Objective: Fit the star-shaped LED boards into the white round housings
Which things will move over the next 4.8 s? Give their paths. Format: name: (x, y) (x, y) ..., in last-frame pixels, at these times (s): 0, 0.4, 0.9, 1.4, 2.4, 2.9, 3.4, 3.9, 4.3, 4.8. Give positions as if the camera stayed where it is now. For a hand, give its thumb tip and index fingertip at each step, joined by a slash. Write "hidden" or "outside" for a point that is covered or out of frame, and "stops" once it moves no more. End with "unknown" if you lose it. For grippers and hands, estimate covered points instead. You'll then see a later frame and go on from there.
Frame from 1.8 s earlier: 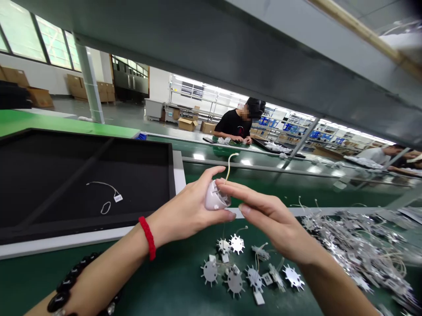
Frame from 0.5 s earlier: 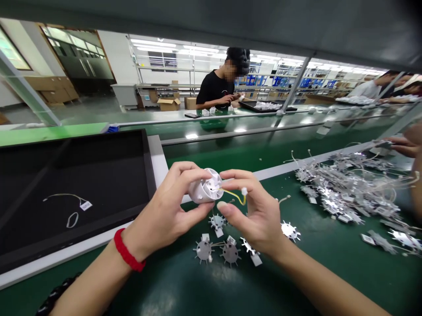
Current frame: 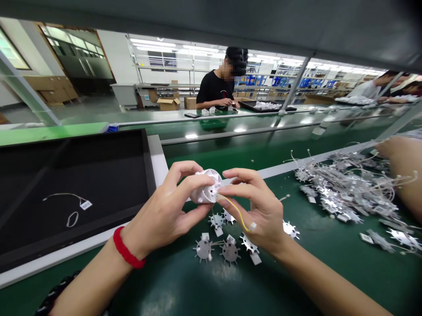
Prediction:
white round housing with wire: (206, 187) (208, 191) (209, 197) (205, 206) (205, 206) (206, 208) stops
left hand: (205, 196)/(215, 184) (208, 199)/(218, 188) (213, 206)/(215, 190) (216, 216)/(218, 205) (219, 215)/(214, 192) (220, 217)/(213, 192) (219, 221)/(216, 193) (222, 214)/(215, 182) stops
right hand: (218, 195)/(215, 195) (220, 195)/(216, 199) (221, 194)/(224, 201) (216, 195)/(216, 194) (213, 199)/(212, 196) (214, 199)/(212, 196) (217, 192)/(216, 194) (217, 199)/(211, 197) (214, 201)/(211, 200) (211, 200)/(210, 201)

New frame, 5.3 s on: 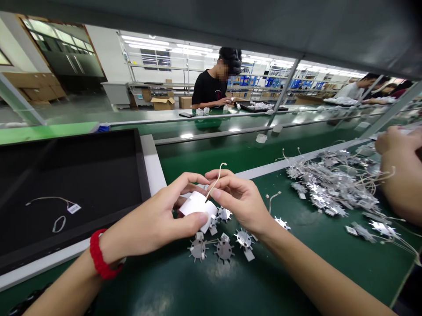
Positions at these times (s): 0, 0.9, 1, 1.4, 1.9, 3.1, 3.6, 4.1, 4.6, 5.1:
white round housing with wire: (198, 210) (198, 210) (198, 210) (199, 199) (194, 186) (193, 178) (196, 179) (181, 171) (170, 165) (179, 173)
star-shaped LED board: (212, 221) (212, 221) (212, 221) (212, 221) (212, 221) (212, 221) (212, 221) (212, 221) (209, 220) (212, 184)
left hand: (212, 212)/(207, 187) (209, 214)/(208, 210) (209, 212)/(209, 209) (209, 202)/(215, 197) (210, 191)/(203, 183) (208, 182)/(204, 175) (210, 187)/(189, 157) (198, 177)/(177, 154) (185, 175)/(170, 151) (194, 188)/(183, 162)
right hand: (205, 193)/(205, 197) (212, 189)/(214, 195) (211, 191)/(214, 196) (211, 196)/(215, 203) (206, 210)/(202, 219) (196, 197)/(200, 211) (199, 200)/(200, 211) (204, 188)/(199, 191) (195, 241)/(209, 225) (213, 167)/(219, 181)

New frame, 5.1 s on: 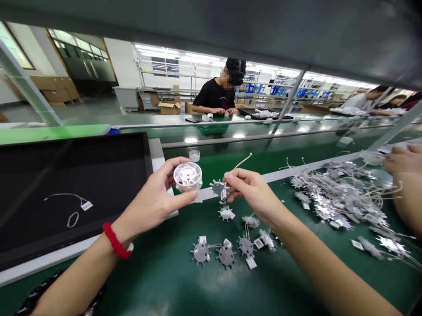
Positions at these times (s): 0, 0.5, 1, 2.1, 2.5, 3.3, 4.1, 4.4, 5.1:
white round housing with wire: (188, 177) (208, 214) (200, 205) (210, 213) (211, 220) (204, 204) (208, 201) (207, 198) (213, 200)
star-shaped LED board: (220, 189) (229, 198) (221, 187) (226, 194) (233, 197) (235, 189) (234, 202) (234, 201) (231, 197)
left hand: (201, 192)/(192, 167) (212, 240)/(221, 200) (208, 225)/(211, 191) (215, 237)/(224, 198) (214, 245)/(229, 205) (208, 219)/(214, 193) (218, 208)/(218, 188) (215, 206)/(214, 185) (216, 210)/(220, 185)
right hand: (219, 173)/(224, 186) (230, 185)/(230, 190) (234, 190)/(239, 173) (227, 203)/(223, 194) (222, 209)/(223, 190) (230, 194)/(229, 175) (223, 217)/(224, 194) (219, 215)/(226, 191) (217, 207)/(225, 188)

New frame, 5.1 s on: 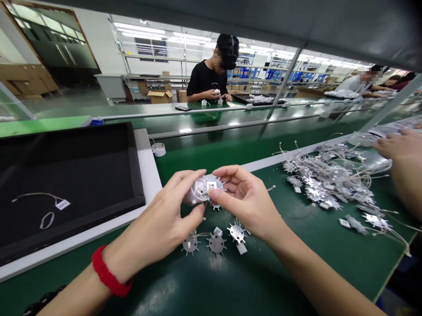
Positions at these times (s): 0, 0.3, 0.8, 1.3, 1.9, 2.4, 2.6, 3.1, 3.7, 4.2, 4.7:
white round housing with wire: (198, 190) (198, 190) (197, 192) (197, 195) (194, 190) (192, 189) (194, 195) (193, 200) (193, 202) stops
star-shaped LED board: (212, 187) (212, 187) (210, 189) (207, 192) (209, 194) (206, 188) (201, 192) (200, 198) (201, 201) (201, 202) (199, 204)
left hand: (201, 201)/(206, 174) (205, 197)/(207, 171) (206, 201)/(208, 174) (206, 204)/(208, 172) (202, 201)/(201, 166) (204, 199)/(199, 166) (206, 209)/(207, 172) (204, 213)/(210, 181) (205, 217)/(213, 182) stops
right hand: (200, 198)/(211, 177) (201, 196)/(211, 178) (201, 196)/(208, 179) (199, 195)/(202, 182) (197, 210)/(203, 183) (207, 201)/(209, 180) (208, 206)/(208, 183) (208, 210)/(199, 191) (207, 207)/(195, 192) (207, 205)/(196, 191) (206, 207)/(191, 195)

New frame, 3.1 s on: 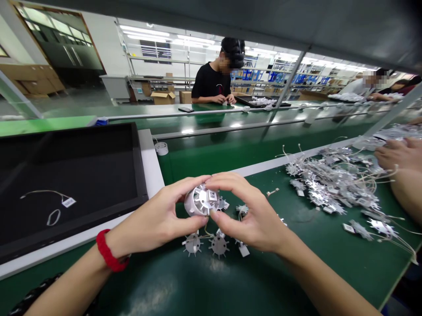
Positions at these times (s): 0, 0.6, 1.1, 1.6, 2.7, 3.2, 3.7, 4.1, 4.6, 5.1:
white round housing with wire: (197, 201) (197, 203) (199, 203) (200, 205) (200, 196) (201, 193) (204, 194) (195, 181) (195, 192) (191, 199)
star-shaped LED board: (204, 199) (206, 202) (205, 203) (204, 204) (204, 195) (201, 192) (204, 194) (195, 181) (196, 189) (191, 198)
left hand: (208, 214)/(214, 183) (209, 218)/(217, 183) (208, 218)/(216, 183) (206, 218)/(217, 185) (207, 211)/(213, 182) (208, 199)/(208, 176) (213, 196)/(211, 176) (206, 175)/(198, 164) (195, 175)/(203, 179) (211, 193)/(197, 181)
right hand: (212, 211)/(203, 192) (211, 208)/(200, 193) (211, 207)/(200, 192) (210, 208)/(196, 196) (207, 207)/(206, 190) (212, 193)/(209, 181) (207, 196)/(202, 178) (213, 186)/(211, 186) (208, 200)/(209, 212) (206, 207)/(214, 222)

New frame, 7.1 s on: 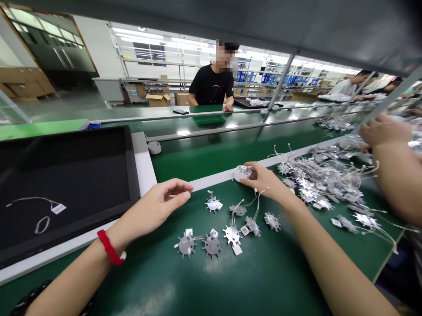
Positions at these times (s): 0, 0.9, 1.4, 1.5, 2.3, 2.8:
white round housing with wire: (154, 147) (154, 147) (158, 146) (161, 148) (210, 191) (215, 180)
left hand: (197, 194)/(194, 193) (168, 170)/(165, 163) (167, 151)/(164, 144) (169, 150)/(166, 144) (205, 198)/(207, 180) (200, 192)/(196, 194)
right hand: (241, 178)/(244, 166) (224, 175)/(213, 170) (226, 174)/(214, 178) (223, 176)/(214, 183) (205, 191)/(203, 177) (215, 179)/(211, 170)

